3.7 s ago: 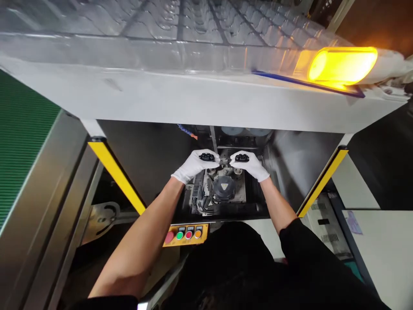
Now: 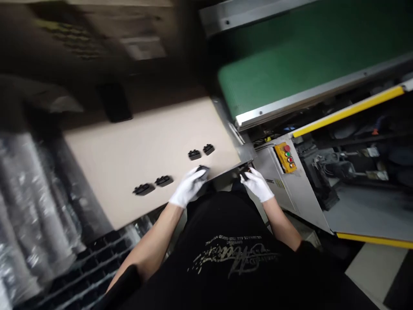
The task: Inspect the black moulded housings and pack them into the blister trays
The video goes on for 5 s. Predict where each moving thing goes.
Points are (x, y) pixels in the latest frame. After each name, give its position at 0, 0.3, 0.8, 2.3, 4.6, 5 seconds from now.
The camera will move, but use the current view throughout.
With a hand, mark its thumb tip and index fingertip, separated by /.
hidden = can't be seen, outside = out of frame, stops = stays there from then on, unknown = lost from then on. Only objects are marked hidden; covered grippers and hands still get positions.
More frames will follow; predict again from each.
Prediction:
black moulded housing: (143, 189) (143, 189) hidden hidden (196, 215) (202, 220)
black moulded housing: (203, 171) (264, 177) (385, 139) hidden hidden hidden
black moulded housing: (245, 171) (292, 185) outside hidden hidden hidden
black air blow gun: hidden hidden hidden hidden (244, 166) (241, 195)
left hand: (206, 171)/(207, 170) (246, 172)/(244, 171) (382, 144)/(372, 143) unknown
right hand: (245, 174)/(244, 171) (284, 184)/(280, 181) (395, 174)/(391, 176) (364, 164)/(364, 169) (238, 166)/(239, 164) (241, 202)/(241, 198)

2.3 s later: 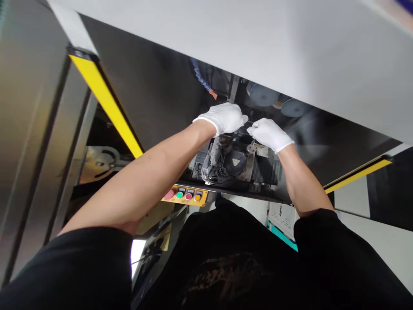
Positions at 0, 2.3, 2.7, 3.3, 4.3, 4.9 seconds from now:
black air blow gun: hidden (155, 248) (167, 295) (180, 298) outside outside
right hand: (248, 130)/(252, 137) (143, 262)/(154, 243) (169, 306)/(173, 291) (184, 308)/(193, 287) outside outside

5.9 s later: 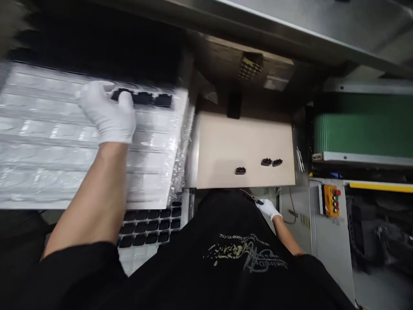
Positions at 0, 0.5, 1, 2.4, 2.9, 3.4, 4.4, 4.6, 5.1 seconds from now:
black moulded housing: (240, 171) (241, 171) (235, 217) (151, 246) (151, 251) (151, 256) hidden hidden hidden
black moulded housing: (266, 162) (266, 162) (266, 162) (266, 162) (266, 162) (266, 162) (263, 163) (263, 166) (272, 173)
black moulded housing: (277, 162) (277, 162) (277, 162) (277, 162) (277, 162) (277, 162) (277, 162) (276, 165) (281, 174)
black air blow gun: (257, 201) (270, 212) (273, 216) (254, 235) (253, 224) (293, 203) hidden hidden hidden
left hand: (132, 100)/(127, 95) (244, 175)/(243, 169) (243, 221)/(236, 216) (149, 251)/(147, 249) unknown
right hand: (258, 206)/(259, 210) (271, 216)/(270, 217) (271, 221)/(274, 222) (254, 241)/(257, 243) (248, 230)/(250, 225) (297, 202)/(302, 200) (301, 183)/(295, 176) (279, 168)/(273, 162) (281, 177)/(276, 171)

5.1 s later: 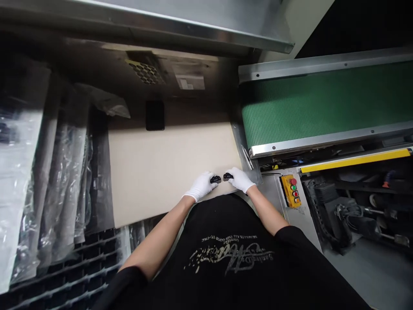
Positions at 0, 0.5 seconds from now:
right hand: (229, 180)/(224, 175) (235, 176)/(233, 169)

